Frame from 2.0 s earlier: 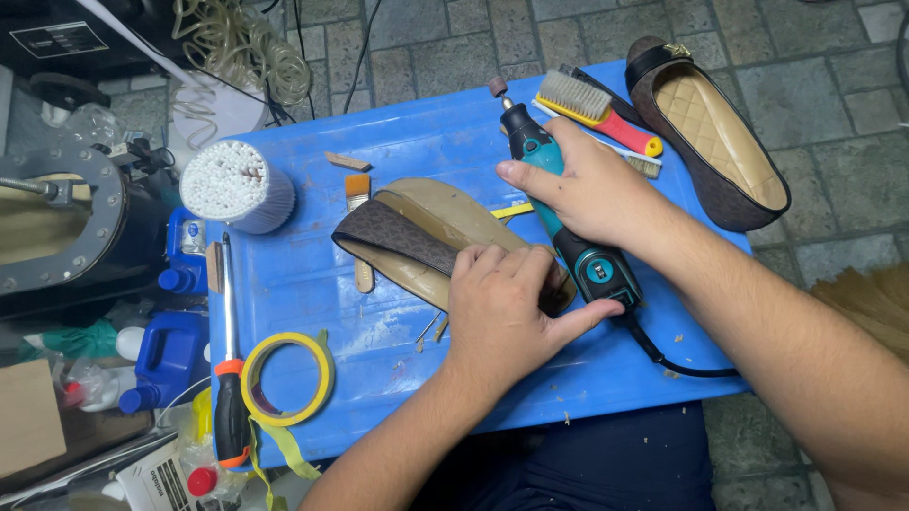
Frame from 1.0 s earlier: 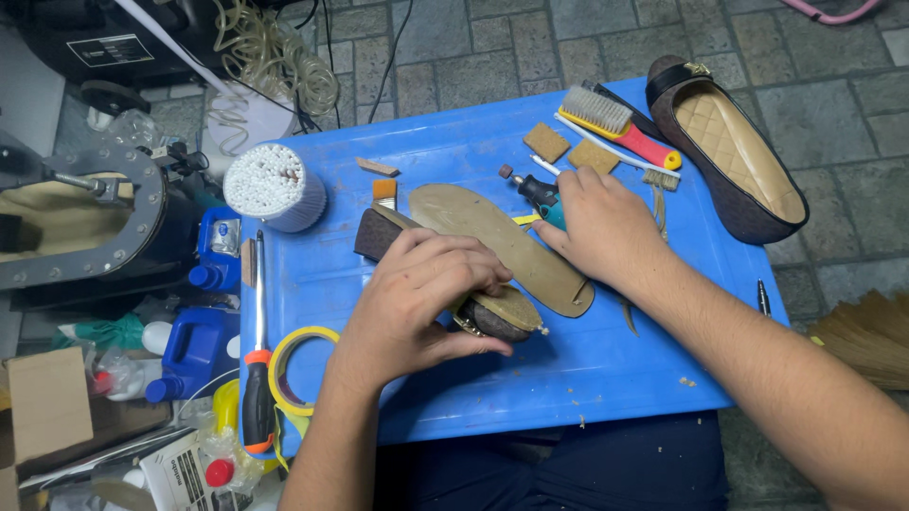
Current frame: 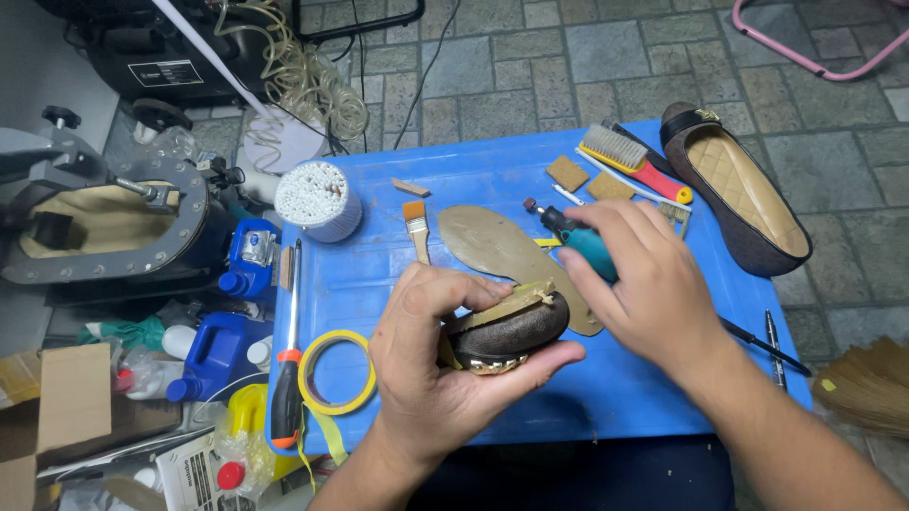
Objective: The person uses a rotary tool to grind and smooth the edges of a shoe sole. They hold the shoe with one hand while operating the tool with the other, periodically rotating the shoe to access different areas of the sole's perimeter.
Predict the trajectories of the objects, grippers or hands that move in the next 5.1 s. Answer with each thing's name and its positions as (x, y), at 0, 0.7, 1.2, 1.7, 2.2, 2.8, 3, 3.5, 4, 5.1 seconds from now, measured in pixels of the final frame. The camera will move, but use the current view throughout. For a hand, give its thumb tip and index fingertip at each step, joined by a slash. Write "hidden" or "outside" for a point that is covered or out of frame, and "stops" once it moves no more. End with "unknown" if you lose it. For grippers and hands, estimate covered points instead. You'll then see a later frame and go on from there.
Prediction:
brown flat shoe with yellow tape: (500, 326) (578, 380) (610, 392) (578, 408) (535, 417) (557, 410) (557, 402) (567, 403) (572, 403) (553, 406)
left hand: (573, 353)/(486, 291) (606, 414)/(547, 285) (534, 345)/(556, 285) (528, 364)/(536, 326) (523, 346)/(537, 323) (485, 313)/(492, 334) (591, 439)/(549, 308) (610, 416)/(558, 325) (607, 409)/(562, 326) (491, 352)/(516, 296)
right hand: (567, 262)/(579, 219) (608, 372)/(555, 287) (619, 341)/(558, 329) (588, 343)/(532, 335) (566, 362)/(527, 338) (593, 354)/(545, 354) (591, 347)/(540, 338) (603, 381)/(551, 347) (602, 391)/(551, 354) (548, 413)/(539, 314)

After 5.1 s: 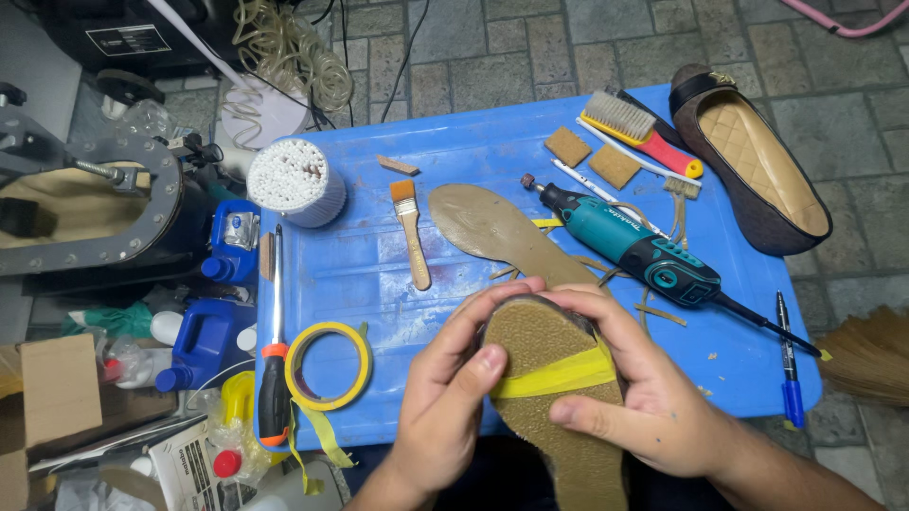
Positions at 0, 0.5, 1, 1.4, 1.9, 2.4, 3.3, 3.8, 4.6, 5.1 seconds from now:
brown flat shoe with yellow tape: (565, 405) (640, 313) (638, 292) (606, 294) (580, 316) (569, 335) (578, 323) (572, 326) (551, 339) (534, 328)
left hand: (498, 351)/(522, 287) (540, 377)/(533, 331) (532, 376)/(527, 348) (495, 347)/(478, 316) (536, 370)/(522, 307) (503, 349)/(493, 305) (550, 352)/(528, 299) (516, 370)/(497, 330) (546, 381)/(514, 318) (528, 380)/(503, 309)
right hand: (560, 412)/(548, 305) (563, 395)/(551, 324) (568, 390)/(552, 343) (595, 353)/(573, 278) (576, 367)/(559, 298) (607, 375)/(566, 274) (586, 362)/(544, 271) (614, 361)/(611, 269) (567, 374)/(574, 295) (562, 348)/(559, 266)

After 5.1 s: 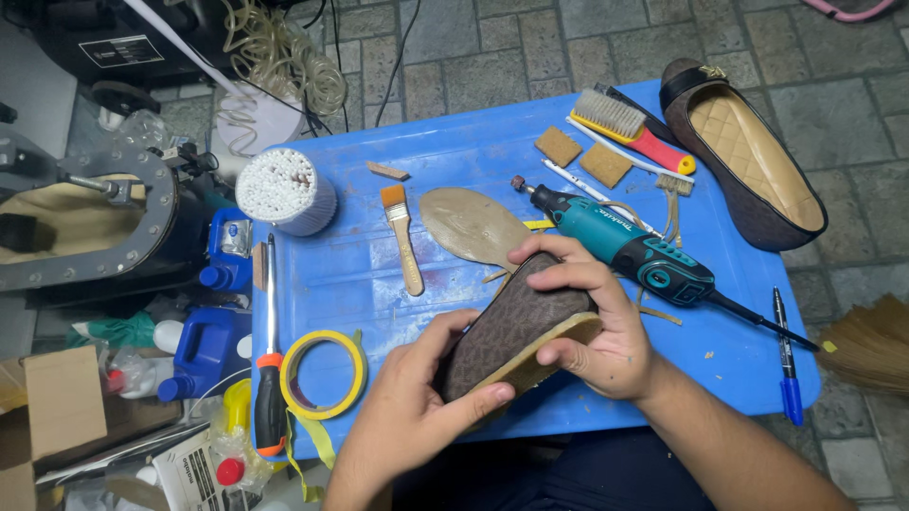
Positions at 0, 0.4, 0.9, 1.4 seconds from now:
brown flat shoe with yellow tape: (514, 341) (500, 393) (509, 415) (511, 425)
left hand: (510, 393)/(485, 321) (486, 348)/(514, 286) (497, 349)/(544, 326) (506, 349)/(550, 351)
right hand: (542, 360)/(536, 278) (541, 381)/(528, 275) (568, 422)/(538, 306) (602, 467)/(556, 354)

